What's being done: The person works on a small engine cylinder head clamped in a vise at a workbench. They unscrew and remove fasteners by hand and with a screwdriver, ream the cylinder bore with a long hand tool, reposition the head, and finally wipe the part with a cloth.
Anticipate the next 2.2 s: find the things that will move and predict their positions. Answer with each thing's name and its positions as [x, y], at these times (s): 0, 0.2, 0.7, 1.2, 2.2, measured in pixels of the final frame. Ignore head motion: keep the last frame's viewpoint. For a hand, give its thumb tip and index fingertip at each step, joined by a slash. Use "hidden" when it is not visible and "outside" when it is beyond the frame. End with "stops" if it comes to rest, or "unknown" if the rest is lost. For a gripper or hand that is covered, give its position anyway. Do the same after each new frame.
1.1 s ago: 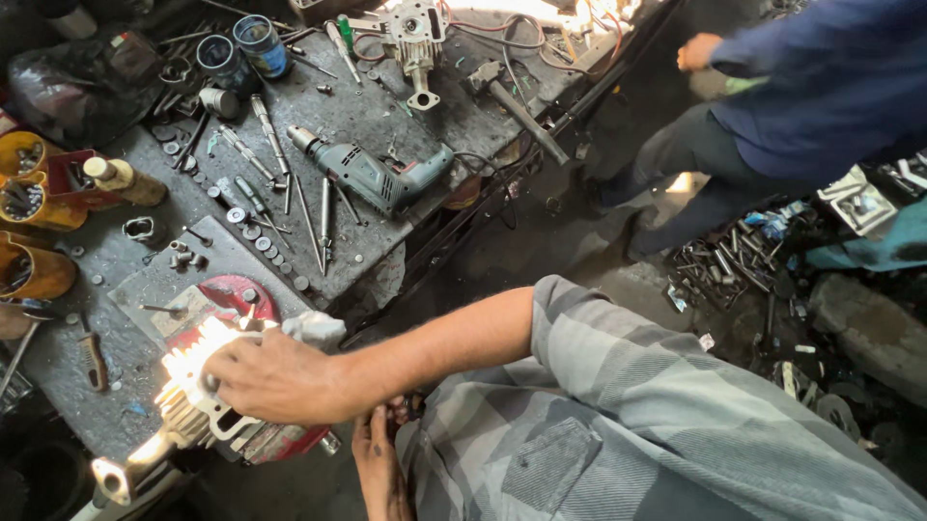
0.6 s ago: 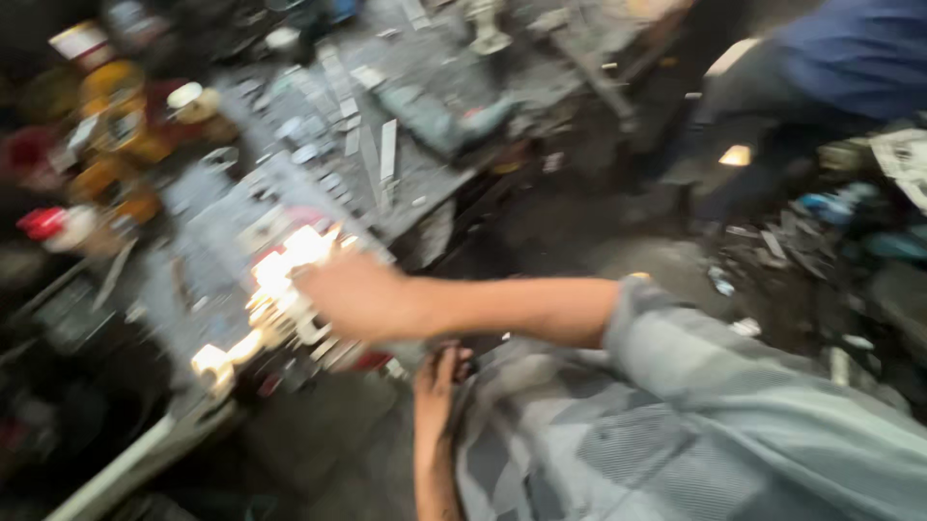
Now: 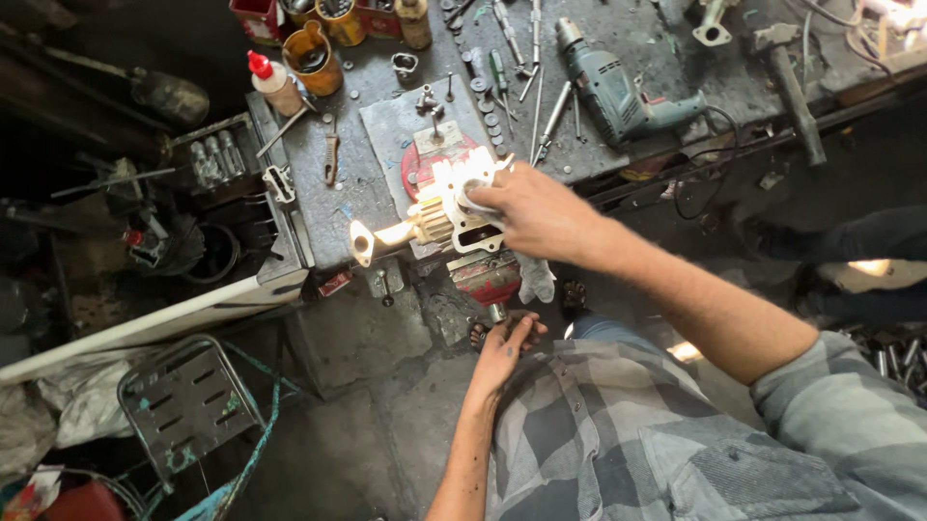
light grey wiping cloth: [535, 275] [539, 249] [545, 234] [569, 223] [553, 141]
left hand: [526, 320]/[535, 318] [534, 324]/[543, 322] [545, 307]/[553, 304] [535, 298]/[541, 293] [524, 308]/[527, 300]
right hand: [507, 221]/[469, 200] [538, 214]/[494, 222] [519, 186]/[472, 175] [528, 179]/[478, 174] [517, 197]/[489, 190]

